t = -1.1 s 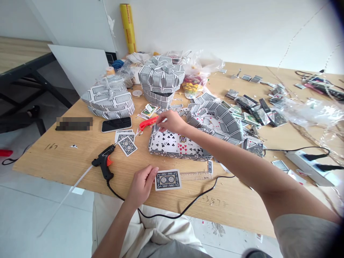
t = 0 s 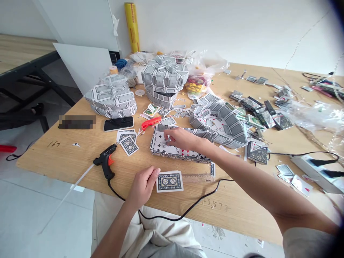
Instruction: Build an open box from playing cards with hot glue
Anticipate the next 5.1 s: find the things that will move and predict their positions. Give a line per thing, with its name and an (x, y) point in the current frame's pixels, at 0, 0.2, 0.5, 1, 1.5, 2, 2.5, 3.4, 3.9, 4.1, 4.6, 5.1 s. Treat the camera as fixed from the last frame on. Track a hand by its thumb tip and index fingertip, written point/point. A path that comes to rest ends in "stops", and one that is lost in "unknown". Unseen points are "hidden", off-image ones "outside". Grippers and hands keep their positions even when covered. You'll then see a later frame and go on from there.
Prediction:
small grey patterned card piece: (171, 138) (174, 141) (175, 140) (173, 165) (173, 169) (173, 168) (176, 171) (174, 169) (175, 167) (175, 167) (173, 165) (172, 162)
right hand: (168, 144)/(165, 141) (175, 142)/(169, 143) (181, 140)/(173, 142) (178, 171)/(172, 171) (179, 175)/(172, 173) (177, 176)/(172, 174) (173, 182)/(171, 167) (171, 181)/(169, 168) (173, 175)/(169, 166) (172, 176)/(169, 166) (172, 176)/(169, 168) (184, 163)/(181, 165)

